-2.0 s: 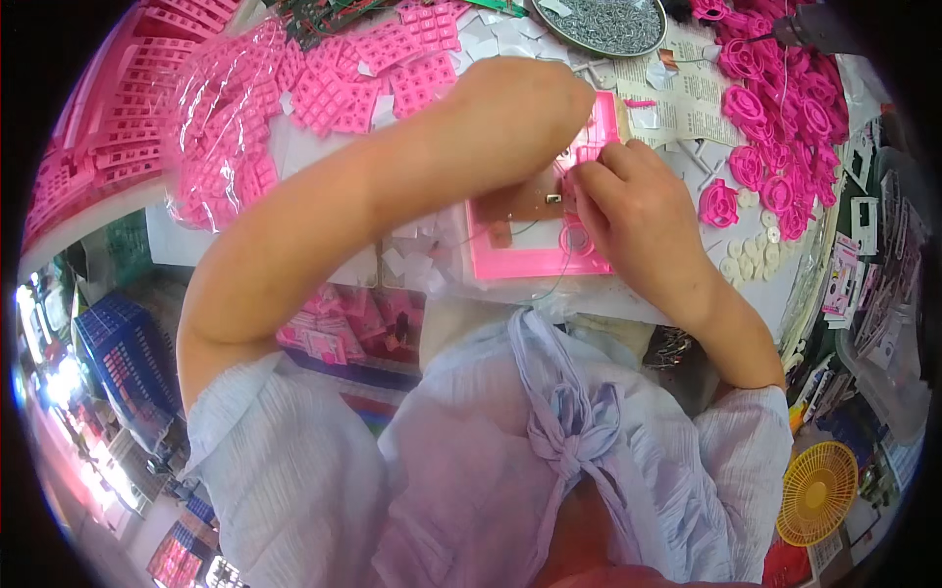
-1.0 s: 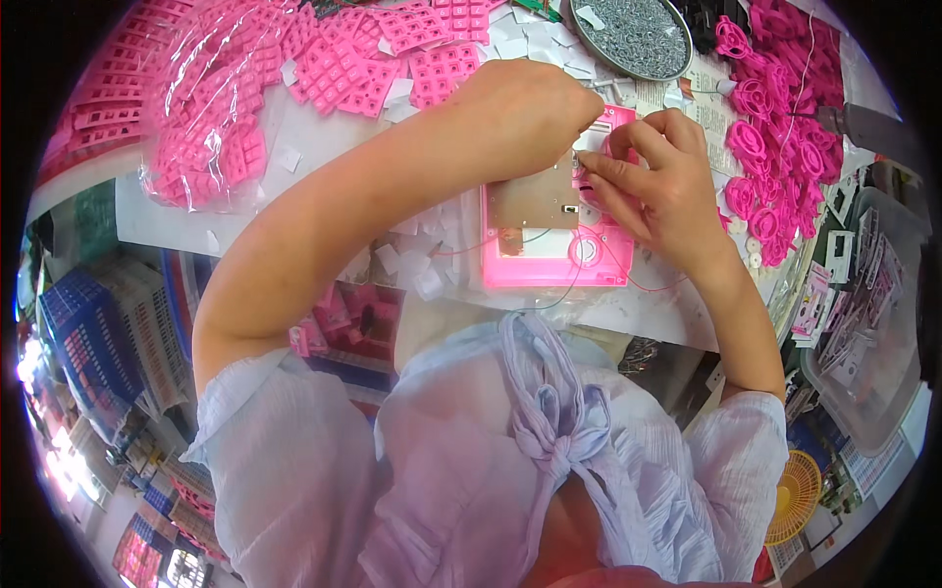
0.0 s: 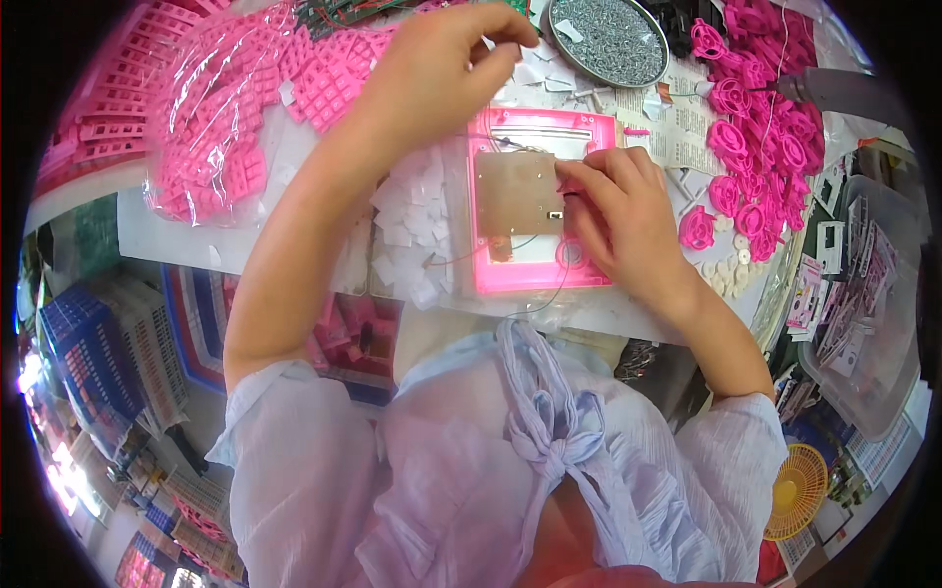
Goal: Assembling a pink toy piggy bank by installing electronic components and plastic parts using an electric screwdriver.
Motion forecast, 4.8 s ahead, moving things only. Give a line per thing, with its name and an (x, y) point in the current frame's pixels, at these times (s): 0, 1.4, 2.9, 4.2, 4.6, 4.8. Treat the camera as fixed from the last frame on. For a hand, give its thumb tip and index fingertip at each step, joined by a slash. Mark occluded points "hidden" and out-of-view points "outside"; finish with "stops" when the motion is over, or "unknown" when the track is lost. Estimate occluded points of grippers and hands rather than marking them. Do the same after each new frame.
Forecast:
black plastic roller mechanism: hidden hidden (561, 170) (534, 170) stops
left hand: (521, 60)/(525, 45) (509, 152)/(504, 145) (527, 161)/(524, 152) (536, 141)/(527, 129) (604, 44)/(596, 40) (617, 40)/(599, 34)
right hand: (578, 206)/(568, 168) (553, 169)/(548, 138) (566, 196)/(567, 136) (581, 204)/(566, 151) unknown

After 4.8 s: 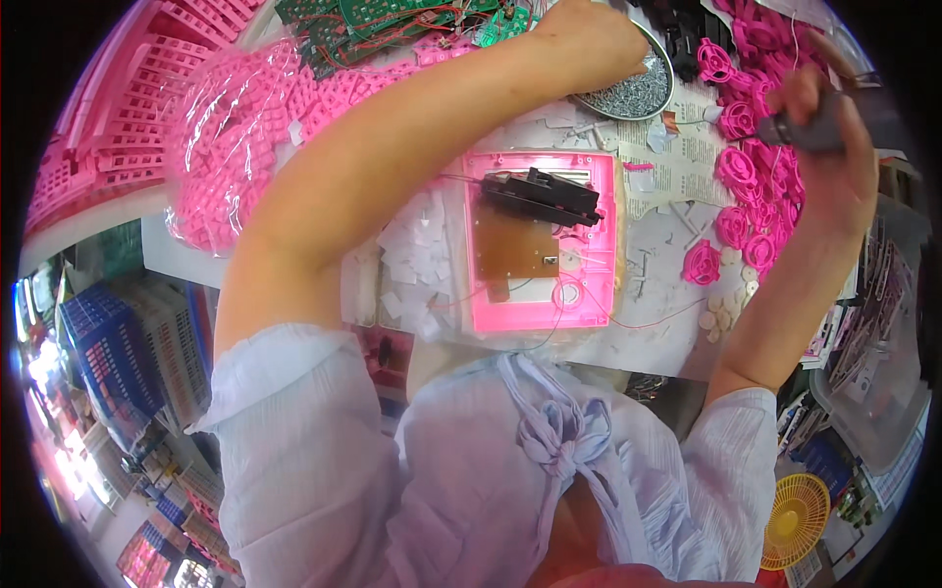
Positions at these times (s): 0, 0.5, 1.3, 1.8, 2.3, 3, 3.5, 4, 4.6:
black plastic roller mechanism: (542, 198) (542, 198) (563, 198) (550, 202) (551, 201) (559, 196) (560, 160) (544, 173) (557, 177)
gray electric screwdriver: (842, 122) (815, 270) (800, 302) (754, 203) (738, 234) hidden hidden hidden hidden
left hand: (621, 65)/(603, 59) (567, 229)/(572, 210) (553, 221)/(540, 180) (526, 229)/(519, 179) (525, 229)/(519, 184) (527, 228)/(518, 182) (500, 236)/(485, 161) (504, 232)/(503, 171) (492, 230)/(508, 162)
right hand: (859, 113)/(806, 35) (808, 320)/(850, 161) (733, 328)/(777, 201) (597, 180)/(608, 100) (545, 204)/(575, 145) (584, 225)/(559, 155) (581, 120)/(584, 139) (573, 197)/(544, 144) (612, 248)/(637, 183)

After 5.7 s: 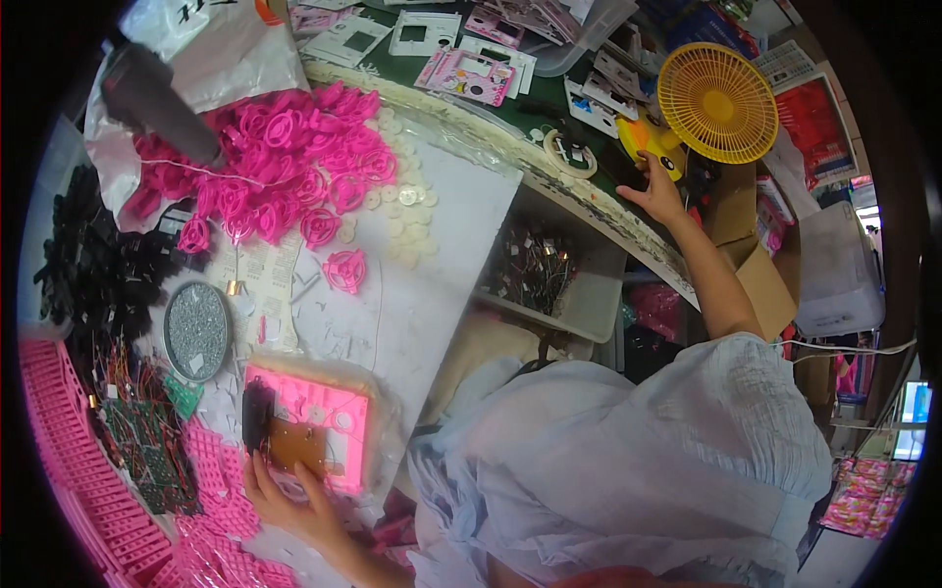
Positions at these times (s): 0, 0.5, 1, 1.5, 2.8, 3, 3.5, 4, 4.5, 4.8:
black plastic roller mechanism: (256, 415) (256, 415) (256, 415) (256, 415) (256, 415) (256, 415) (256, 415) (264, 400) (265, 390) (262, 385)
gray electric screwdriver: (159, 103) (159, 103) (165, 112) (172, 122) (168, 333) (183, 403) (183, 415) (199, 307) (132, 259) (118, 263)
left hand: (293, 465)/(254, 454) (293, 468)/(253, 456) (297, 450)/(244, 438) (218, 392)/(199, 380) (282, 425)/(267, 426) (299, 432)/(282, 432) (304, 416)/(283, 427) (286, 414)/(263, 402) (272, 400)/(239, 383) (275, 399)/(243, 381)
right hand: (619, 190)/(640, 153) (617, 191)/(637, 155) (527, 150)/(518, 118) (143, 152)/(134, 123) (182, 423)/(119, 402) (206, 478)/(145, 457) (210, 483)/(171, 458) (209, 406)/(197, 398) (131, 339)/(101, 295) (329, 343)/(299, 347)

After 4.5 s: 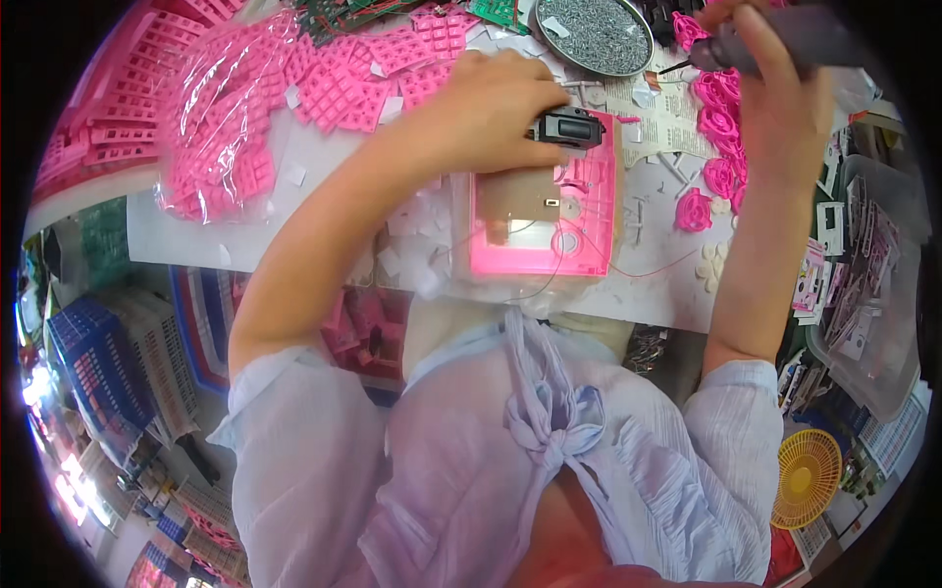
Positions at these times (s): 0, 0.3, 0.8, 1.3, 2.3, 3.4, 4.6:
black plastic roller mechanism: (559, 128) (564, 124) (537, 124) stops
gray electric screwdriver: (787, 41) (858, 113) stops
left hand: (553, 139)/(560, 92) (560, 145)/(566, 98) (447, 262)/(439, 256) (523, 252)/(536, 261) (542, 284)/(577, 268) (570, 233)/(588, 191) (555, 290)/(574, 273)
right hand: (749, 26)/outside (674, 228)/(681, 203) (552, 277)/(540, 254) (593, 255)/(597, 225) (596, 277)/(594, 265) (601, 269)/(603, 257) (595, 269)/(601, 270)

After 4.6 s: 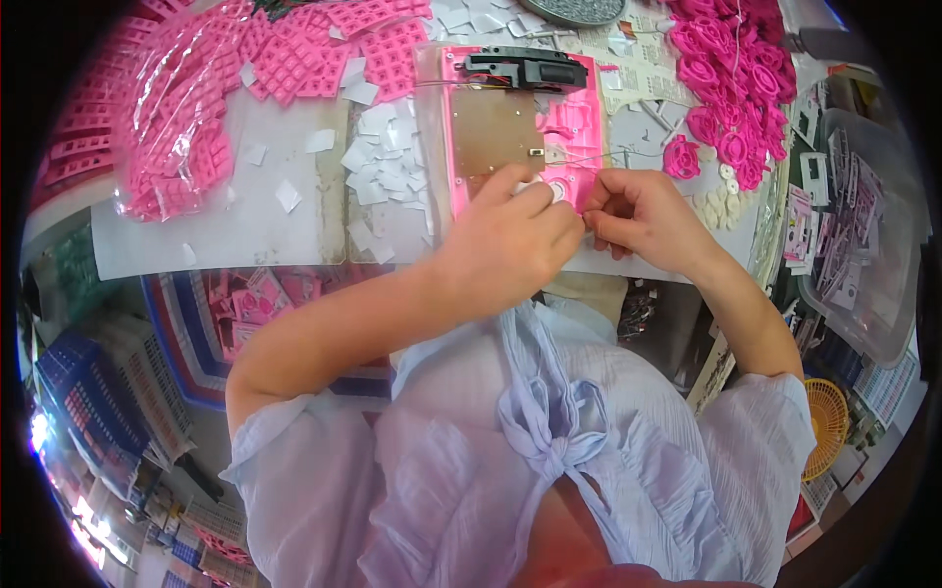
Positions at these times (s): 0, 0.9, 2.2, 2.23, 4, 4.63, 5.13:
pink toy panel with circuit board: (523, 140) (245, 377) hidden hidden hidden hidden hidden
black plastic roller mechanism: (524, 69) (201, 345) hidden hidden hidden hidden hidden
pink toy panel with keypad grid: hidden hidden hidden hidden (548, 118) (578, 144) (615, 152)
Hello Kitty printed faceplate: hidden (811, 228) hidden hidden (805, 219) (851, 198) (565, 178)
left hand: (548, 247)/(567, 227) (217, 362)/(196, 312) outside unknown
right hand: (589, 222)/(595, 224) (703, 164)/(699, 141) (664, 183)/(662, 171) (664, 182)/(662, 171) (776, 223)/(807, 218) (850, 234)/(852, 218) (720, 135)/(701, 93)

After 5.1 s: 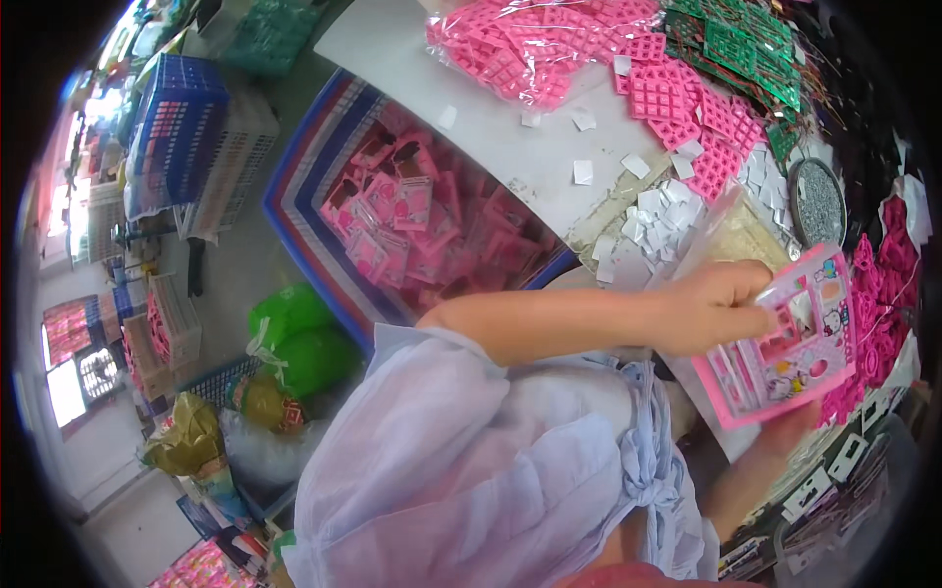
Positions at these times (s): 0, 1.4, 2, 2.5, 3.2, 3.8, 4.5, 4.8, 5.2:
pink toy panel with keypad grid: (773, 338) (748, 302) (744, 274) (760, 245) (752, 242) (763, 250) (785, 244) (728, 300) (735, 283)
Hello Kitty printed faceplate: (783, 338) (712, 300) (727, 285) (746, 252) (728, 246) (744, 257) (771, 252) hidden hidden
left hand: (765, 331)/(767, 308) (690, 324)/(696, 209) (702, 234)/(706, 216) (720, 216)/(727, 197) (691, 186)/(697, 170) (724, 212)/(709, 151) (730, 221)/(733, 215) (700, 236)/(733, 246) (696, 309)/(729, 308)
right hand: (825, 375)/(833, 341) (811, 324)/(783, 281) (764, 329)/(765, 279) (737, 363)/(776, 312) (729, 380)/(774, 322) (742, 369)/(761, 326) (765, 350)/(779, 315) (767, 325)/(774, 291) (744, 310)/(769, 271)

